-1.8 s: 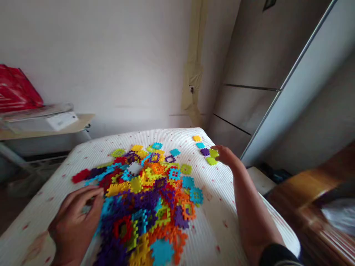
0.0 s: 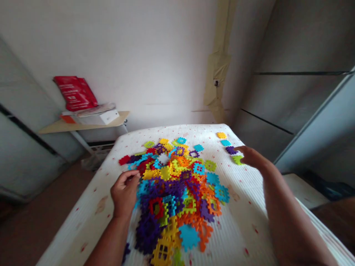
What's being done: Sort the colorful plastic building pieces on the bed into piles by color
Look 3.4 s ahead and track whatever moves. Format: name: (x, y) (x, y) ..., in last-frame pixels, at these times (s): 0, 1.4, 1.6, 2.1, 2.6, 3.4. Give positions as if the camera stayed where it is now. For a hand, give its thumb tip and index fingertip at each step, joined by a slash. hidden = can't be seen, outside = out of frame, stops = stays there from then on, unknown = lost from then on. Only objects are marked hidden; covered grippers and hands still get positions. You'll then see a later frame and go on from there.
light blue window tile: hidden hidden hidden (175, 160) (178, 169) (178, 169)
left hand: (138, 174)/(137, 172) (155, 175)/(152, 172) (152, 173)/(152, 172) (162, 180)/(168, 174) (156, 173)/(160, 168) unknown
right hand: (242, 160)/(231, 150) (218, 166)/(211, 162) stops

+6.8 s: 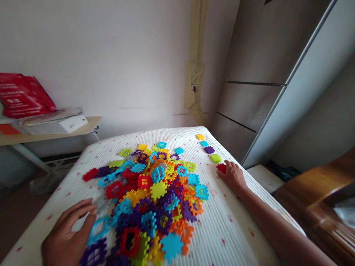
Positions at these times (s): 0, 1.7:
right hand: (220, 170)/(224, 163) (193, 167)/(191, 167)

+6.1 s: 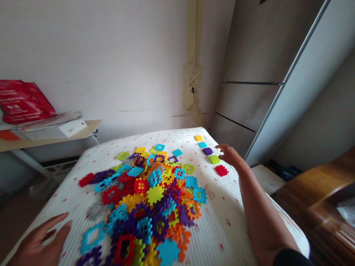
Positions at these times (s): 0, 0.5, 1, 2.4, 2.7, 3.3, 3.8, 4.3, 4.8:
right hand: (222, 157)/(215, 148) (214, 155)/(208, 149) (191, 173)/(186, 166) (180, 179)/(177, 164) (185, 175)/(182, 167) (182, 187)/(177, 180) (182, 187)/(177, 180) (176, 180)/(173, 173) (164, 209)/(153, 192)

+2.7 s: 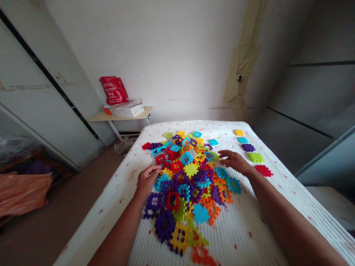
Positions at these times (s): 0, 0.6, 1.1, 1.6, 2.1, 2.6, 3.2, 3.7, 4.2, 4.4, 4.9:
lime green solid tile: (191, 170) (190, 169) (190, 169) (190, 167) (193, 171) (223, 148) (255, 155) stops
left hand: (159, 170)/(161, 168) (187, 176)/(188, 165) (188, 175)/(187, 166) (185, 172)/(187, 160) (189, 177)/(191, 165) (186, 171)/(184, 158) (180, 168)/(177, 161) (180, 168)/(178, 161) (180, 168)/(178, 161) (179, 168)/(179, 162) (175, 168)/(177, 162)
right hand: (220, 162)/(217, 154) (216, 171)/(211, 164) (215, 171)/(211, 164) (212, 162)/(209, 156) (200, 181)/(193, 164) (227, 155)/(222, 143) (263, 159)/(255, 150) unknown

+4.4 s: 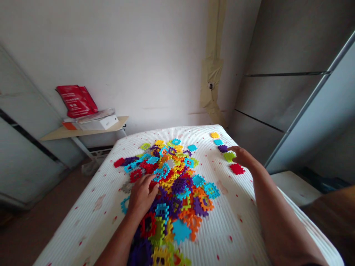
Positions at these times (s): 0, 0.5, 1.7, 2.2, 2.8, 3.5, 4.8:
gray solid tile: (170, 164) (170, 164) (164, 167) (160, 166) (154, 159) hidden hidden
left hand: (156, 183)/(157, 176) (152, 184)/(154, 176) (161, 171)/(162, 166) (160, 170)/(158, 163) (153, 163)/(154, 157) (150, 210)/(153, 202) (178, 234)/(181, 227)
right hand: (235, 159)/(225, 151) (209, 163)/(200, 160) (203, 165)/(199, 165) stops

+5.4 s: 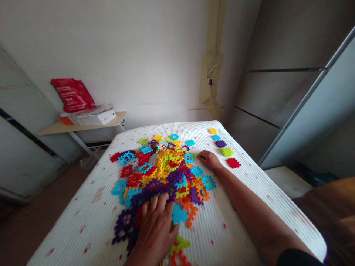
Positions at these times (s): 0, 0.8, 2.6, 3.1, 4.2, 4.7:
light blue solid tile: (179, 214) (171, 176) hidden (215, 136) stops
left hand: (173, 222)/(175, 206) (166, 184)/(166, 173) (134, 171)/(133, 158) (131, 171)/(131, 159) (189, 144)/(187, 141) (191, 151)/(192, 145)

